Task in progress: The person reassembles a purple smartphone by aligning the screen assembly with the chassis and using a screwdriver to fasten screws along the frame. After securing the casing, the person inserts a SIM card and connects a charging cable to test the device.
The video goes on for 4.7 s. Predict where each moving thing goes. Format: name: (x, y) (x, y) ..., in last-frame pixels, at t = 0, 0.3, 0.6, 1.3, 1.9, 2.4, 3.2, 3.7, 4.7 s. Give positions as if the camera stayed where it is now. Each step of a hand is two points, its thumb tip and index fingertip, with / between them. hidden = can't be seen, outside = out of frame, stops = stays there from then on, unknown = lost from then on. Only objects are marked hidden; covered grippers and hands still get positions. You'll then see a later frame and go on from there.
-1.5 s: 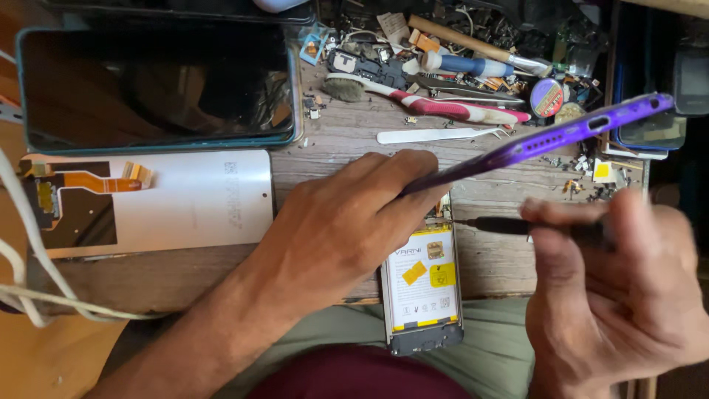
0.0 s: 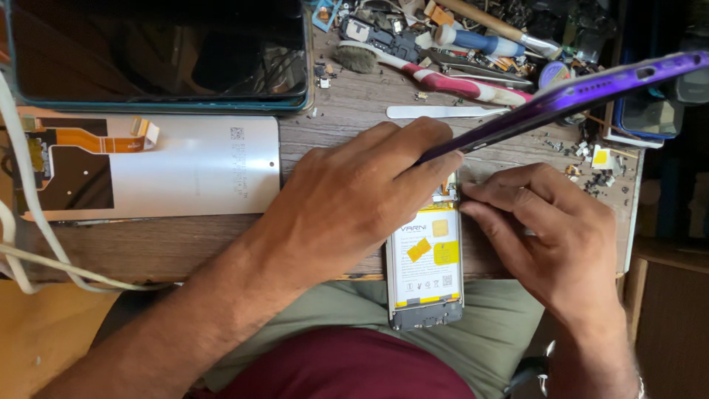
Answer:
purple phone back cover: (554, 109) (549, 113) (552, 110) (546, 104) (552, 105) (551, 101) (556, 94) (556, 97) (535, 77)
right hand: (469, 211)/(476, 185) (466, 207)/(465, 184) (464, 205)/(466, 187) (460, 200)/(466, 187) (461, 209)/(466, 185) (461, 206)/(460, 185) (465, 208)/(468, 193) (463, 221)/(475, 196) (514, 190)/(520, 176)

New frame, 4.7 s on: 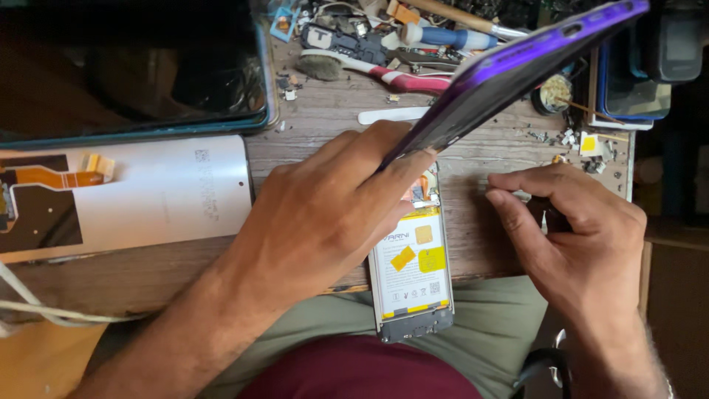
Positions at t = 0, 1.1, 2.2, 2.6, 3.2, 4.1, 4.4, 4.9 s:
purple phone back cover: (504, 80) (492, 75) (497, 76) (493, 80) (528, 93) (504, 107) (511, 105) (519, 101)
left hand: (404, 203)/(425, 152) (408, 192)/(435, 148) (416, 201)/(438, 143) (408, 202)/(431, 142) (400, 203)/(417, 159) stops
right hand: (497, 193)/(502, 178) (476, 214)/(481, 195) (480, 195)/(495, 188) (474, 205)/(487, 193) (455, 222)/(454, 205) (466, 219)/(447, 206) (462, 221)/(447, 208) (459, 223)/(453, 208)

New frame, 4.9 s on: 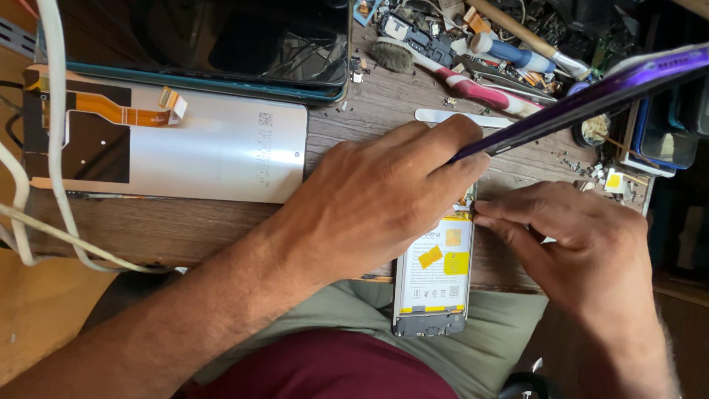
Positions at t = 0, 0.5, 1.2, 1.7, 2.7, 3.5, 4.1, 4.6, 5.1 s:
purple phone back cover: (587, 104) (588, 104) (579, 100) (571, 102) (566, 106) (575, 104) (555, 100) (528, 119) (537, 106)
black precision screwdriver: hidden hidden (592, 240) (607, 210) (593, 208) (578, 206) (567, 211) (601, 220) (593, 214)
left hand: (447, 192)/(472, 151) (445, 194)/(469, 154) (446, 194)/(468, 155) (451, 195)/(476, 150) (454, 194)/(477, 151) (451, 194)/(478, 155) (458, 217)/(488, 160) (469, 223)/(505, 167) (469, 215)/(502, 162)
right hand: (495, 224)/(491, 209) (490, 230)/(495, 214) (590, 232)/(694, 223) (568, 225)/(700, 215) (550, 226)/(679, 212) (578, 216)/(696, 167) (552, 219)/(639, 171) (536, 221)/(678, 161) (562, 203)/(657, 148)

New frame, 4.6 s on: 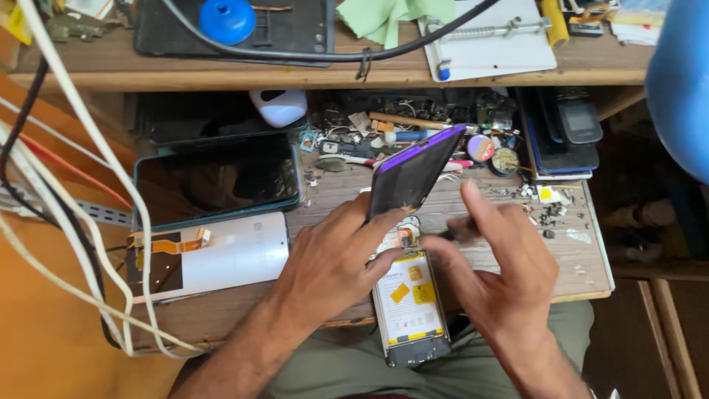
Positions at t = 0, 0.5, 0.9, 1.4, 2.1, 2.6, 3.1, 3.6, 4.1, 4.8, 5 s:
purple phone back cover: (412, 174) (417, 164) (409, 160) (405, 153) (413, 145) (426, 143) (399, 133) (404, 133) (398, 133) (401, 136) (399, 139)
black precision screwdriver: (460, 231) (460, 228) (477, 219) (556, 219) (532, 223) (546, 209) (417, 225) (394, 240) (399, 250) (403, 254) (397, 253)
left hand: (397, 253)/(405, 208) (398, 247)/(404, 205) (382, 247)/(401, 200) (389, 239)/(409, 193) (380, 231)/(405, 191) (393, 232)/(411, 186) (382, 235)/(392, 178) (367, 238)/(388, 186) (366, 235)/(383, 188) (375, 246)/(381, 188) (368, 242)/(381, 188)
right hand: (432, 241)/(473, 185) (447, 225)/(470, 179) (470, 225)/(517, 179) (541, 225)/(543, 213) (515, 219)/(528, 219) (512, 211)/(511, 213) (413, 233)/(411, 224) (402, 244)/(387, 234) (406, 247)/(384, 238) (404, 249)/(384, 242) (410, 250)/(387, 239)

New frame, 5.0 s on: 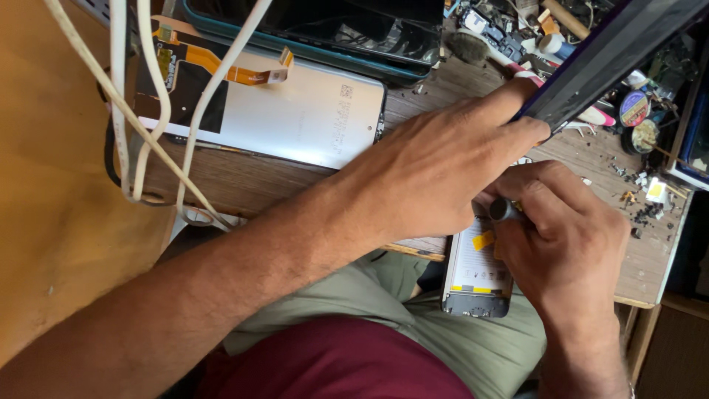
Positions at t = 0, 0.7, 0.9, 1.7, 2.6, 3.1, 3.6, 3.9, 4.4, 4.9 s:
purple phone back cover: (609, 61) (611, 63) (606, 63) (610, 64) (603, 74) (604, 69) (612, 66) (602, 55) (581, 52) (602, 30)
black precision screwdriver: (501, 208) (641, 199) (624, 193) (592, 199) (566, 192) (568, 197) (573, 200) (597, 195) outside outside
left hand: (469, 184)/(537, 123) (464, 181)/(544, 129) (463, 183)/(540, 128) (469, 185)/(548, 130) (488, 196)/(552, 134) (495, 199)/(540, 136) (484, 182)/(554, 132) (476, 181)/(554, 129) (487, 176)/(576, 128) (494, 147)/(590, 115)
right hand: (515, 210)/(500, 189) (603, 211)/(640, 171) (583, 205)/(639, 171) (567, 200)/(662, 182) (537, 205)/(660, 180) (537, 200)/(652, 189) (514, 200)/(649, 188) (537, 189)/(656, 172) (528, 185)/(644, 163) outside

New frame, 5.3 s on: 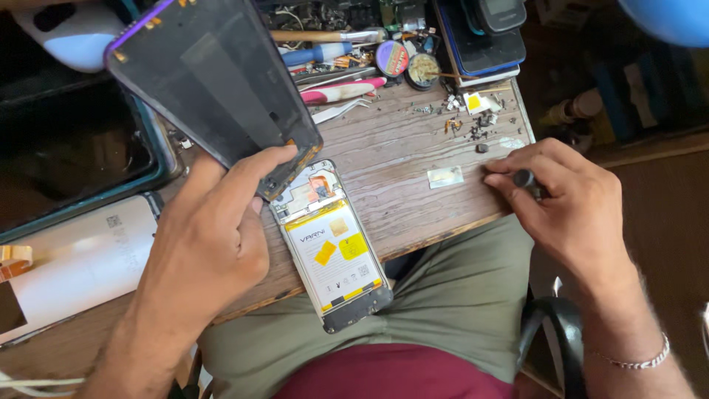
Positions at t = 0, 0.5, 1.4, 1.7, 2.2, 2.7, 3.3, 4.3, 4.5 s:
purple phone back cover: (219, 83) (242, 99) (254, 97) (258, 94) (259, 98) (258, 100) (264, 101) (271, 98) (261, 95)
black precision screwdriver: (526, 182) (494, 173) (334, 233) (341, 238) (388, 194) (357, 196) (350, 196) (324, 214) (302, 220)
left hand: (245, 208)/(282, 151) (264, 213)/(283, 158) (271, 236)/(261, 178) (267, 240)/(266, 180) (263, 236)/(268, 178) (281, 236)/(268, 172) (281, 235)/(271, 169) (273, 240)/(280, 172) (269, 243)/(277, 172)
right hand: (492, 178)/(499, 164) (512, 182)/(492, 166) (330, 226)/(305, 222) (330, 230)/(298, 225) (367, 209)/(352, 163) (346, 194)/(403, 143) (341, 204)/(384, 161) (312, 218)/(336, 163) (307, 227)/(298, 171)

